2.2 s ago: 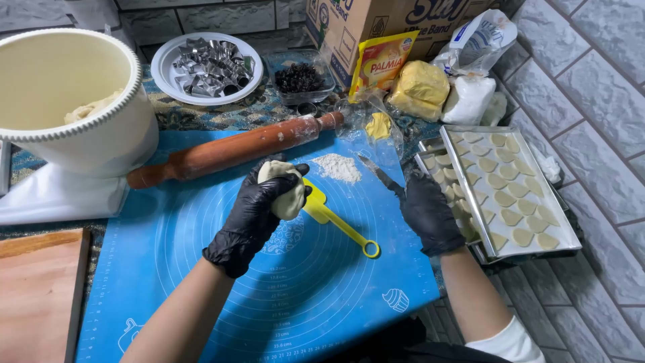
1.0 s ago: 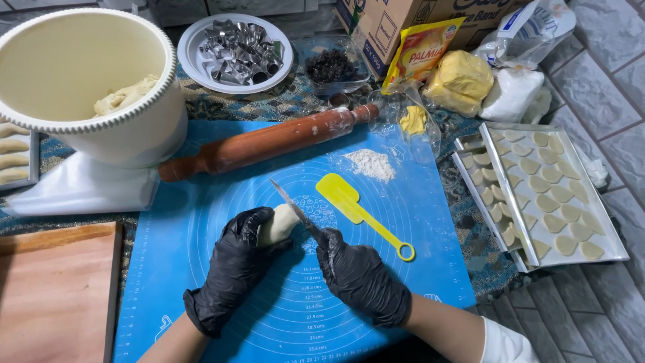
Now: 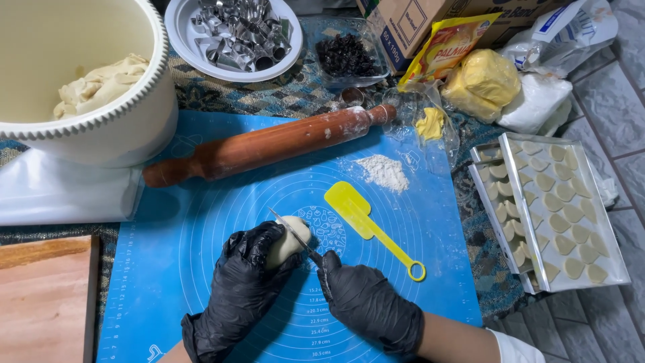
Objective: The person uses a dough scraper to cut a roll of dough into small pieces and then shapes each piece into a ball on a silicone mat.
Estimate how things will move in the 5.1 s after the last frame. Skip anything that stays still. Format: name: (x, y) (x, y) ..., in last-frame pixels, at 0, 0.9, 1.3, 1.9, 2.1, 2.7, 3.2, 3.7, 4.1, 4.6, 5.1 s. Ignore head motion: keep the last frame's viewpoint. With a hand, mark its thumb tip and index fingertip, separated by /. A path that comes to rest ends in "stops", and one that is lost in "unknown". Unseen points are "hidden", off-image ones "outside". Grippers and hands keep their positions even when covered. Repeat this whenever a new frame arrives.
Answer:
black-handled knife: (307, 249) (298, 244) (305, 246) (284, 271) (281, 273) (271, 268) (268, 268) (260, 256) (266, 265) (285, 282) (344, 270)
large dough piece: (287, 240) (266, 271) (263, 258) (263, 256) (262, 259) (255, 255) (254, 253) (260, 254) stops
oval dough piece: hidden hidden hidden hidden hidden hidden (247, 266) (247, 271) (248, 270) (248, 278) (210, 221)
left hand: (292, 263)/(278, 227) (282, 285)/(259, 261) (268, 286)/(251, 245) (245, 277)/(233, 256) (234, 271)/(227, 254) (222, 267)/(220, 239) (270, 273)/(273, 263) (262, 310)/(247, 263) (271, 293)/(249, 263) (262, 299)/(265, 280) (219, 248)/(219, 215)
right hand: (323, 288)/(325, 255) (317, 272)/(319, 251) (313, 280)/(323, 277) (299, 304)/(302, 279) (297, 304)/(298, 274) (287, 292)/(288, 264) (293, 286)/(283, 257) (280, 280)/(287, 254) (281, 300)/(278, 257) (297, 302)/(312, 297) (359, 306)/(362, 266)

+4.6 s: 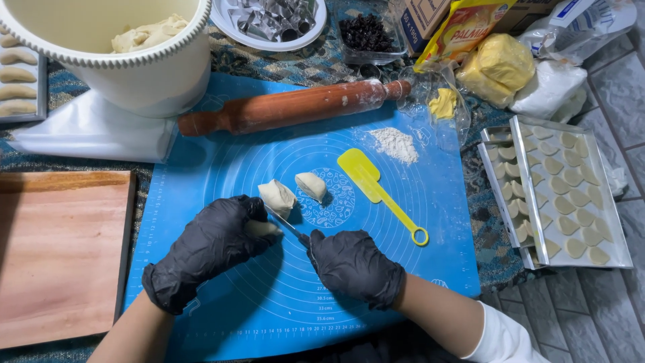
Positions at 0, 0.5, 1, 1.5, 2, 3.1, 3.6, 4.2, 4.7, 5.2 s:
black-handled knife: (296, 232) (352, 222) (455, 211) (467, 214) stops
large dough piece: (277, 198) (277, 198) (281, 201) (281, 204) (269, 181) (276, 156) (276, 156) (276, 156) (279, 157) (282, 158)
small dough piece: (311, 186) (311, 186) (311, 186) (311, 186) (324, 175) (347, 186) (323, 200) (321, 168) (327, 147) (311, 141)
oval dough piece: (262, 229) (232, 176) (219, 171) stops
margarine lump on clear plastic wrap: (442, 104) (442, 104) (442, 104) (442, 104) (442, 104) (442, 104) (442, 104) (442, 101) (429, 104) (437, 100)
left hand: (276, 235)/(279, 222) (241, 190)/(243, 159) (290, 209)/(289, 195) (295, 228)/(297, 185) (274, 197)/(268, 167) (369, 196)/(369, 181) (336, 201)/(342, 177) (342, 168)/(333, 159) (326, 163)/(330, 139) (282, 169)/(279, 145)
right hand: (306, 251)/(320, 250) (364, 253)/(368, 224) (460, 229)/(463, 209) (334, 208)/(335, 186) (330, 169)/(322, 170) (382, 188)/(376, 170) (441, 119)/(446, 93) (455, 115)/(452, 87) (433, 117)/(438, 99) (442, 126)/(442, 96)

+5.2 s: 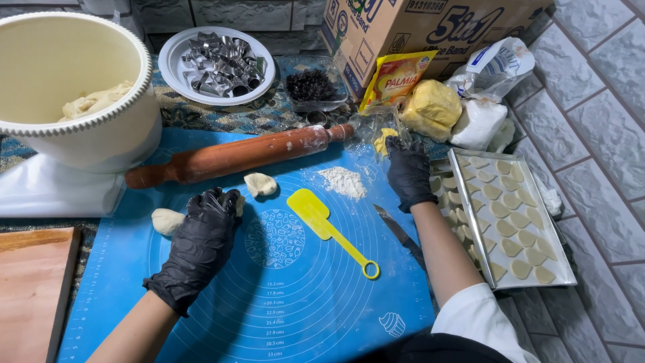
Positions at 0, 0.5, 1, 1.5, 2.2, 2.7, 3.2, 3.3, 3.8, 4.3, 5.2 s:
large dough piece: (237, 206) (266, 243) (269, 255) (271, 259) (270, 256) (272, 256) (267, 257) (264, 252) (263, 253) (267, 245) (280, 247)
left hand: (237, 217)/(233, 193) (269, 248)/(273, 237) (272, 263)/(275, 248) (278, 261)/(279, 255) (275, 263)/(277, 249) (275, 262)/(277, 248) (276, 262)/(277, 248) (274, 260)/(266, 235) (243, 258)/(256, 240) (299, 307)/(273, 236) (281, 206)/(273, 176)
right hand: (394, 164)/(390, 138) (396, 168)/(386, 156) (384, 167)/(385, 163) (400, 164)/(389, 151) (393, 169)/(378, 158) (402, 161)/(395, 148) (404, 152)/(405, 129) (397, 221)/(383, 173) (321, 224)/(290, 221) (326, 227)/(299, 217) (364, 206)/(344, 192)

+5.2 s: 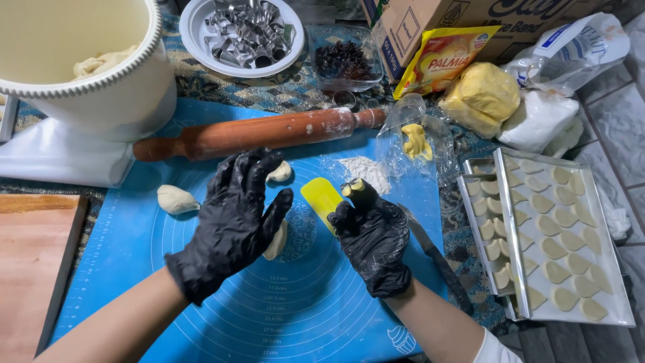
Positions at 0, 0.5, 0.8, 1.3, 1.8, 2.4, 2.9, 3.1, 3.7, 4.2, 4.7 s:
large dough piece: (275, 241) (275, 241) (275, 241) (259, 230) (262, 232) (262, 231) (258, 231) (258, 232) (260, 228) (257, 225) (250, 225)
left hand: (285, 195)/(279, 159) (344, 229)/(345, 178) (317, 217)/(321, 170) (228, 235)/(235, 217) (214, 239)/(222, 221) (212, 236)/(219, 219) (206, 230)/(212, 215) (208, 231)/(214, 215) (212, 229)/(219, 213) (224, 231)/(231, 210) (216, 227)/(224, 208)
right hand: (383, 203)/(360, 184) (414, 202)/(394, 191) (395, 207)/(376, 185) (301, 241)/(263, 226) (319, 260)/(274, 237) (304, 253)/(269, 241) (292, 255)/(250, 230) (302, 264)/(259, 262) (320, 288)/(297, 256) (294, 250)/(249, 234) (286, 253)/(241, 238)

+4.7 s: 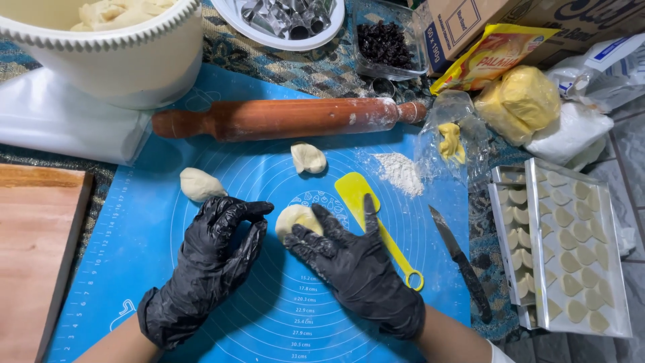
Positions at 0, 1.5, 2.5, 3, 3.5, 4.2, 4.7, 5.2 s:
left hand: (259, 225)/(270, 203) (248, 225)/(260, 205) (251, 231)/(262, 213) (251, 234)/(261, 218) stops
right hand: (328, 256)/(283, 238) (335, 246)/(286, 232) (326, 239)/(291, 228) (317, 246)/(289, 226) (309, 264)/(308, 263) (314, 255)/(290, 237) (342, 239)/(325, 204) (336, 259)/(308, 238)

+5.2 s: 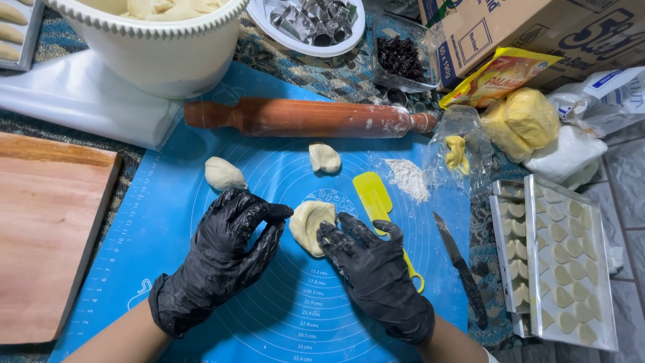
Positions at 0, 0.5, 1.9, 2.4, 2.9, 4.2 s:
large dough piece: (312, 227) (312, 227) (312, 224) (309, 222) (316, 227) (322, 245)
left hand: (276, 225)/(289, 211) (277, 225)/(289, 210) (288, 226)/(288, 217) (283, 226)/(287, 214) (281, 223)/(292, 206) (314, 246)/(323, 218)
right hand: (346, 256)/(322, 234) (334, 253)/(329, 245) (315, 248)/(333, 244) (322, 242)/(302, 224) (325, 244)/(334, 201) (323, 254)/(335, 213)

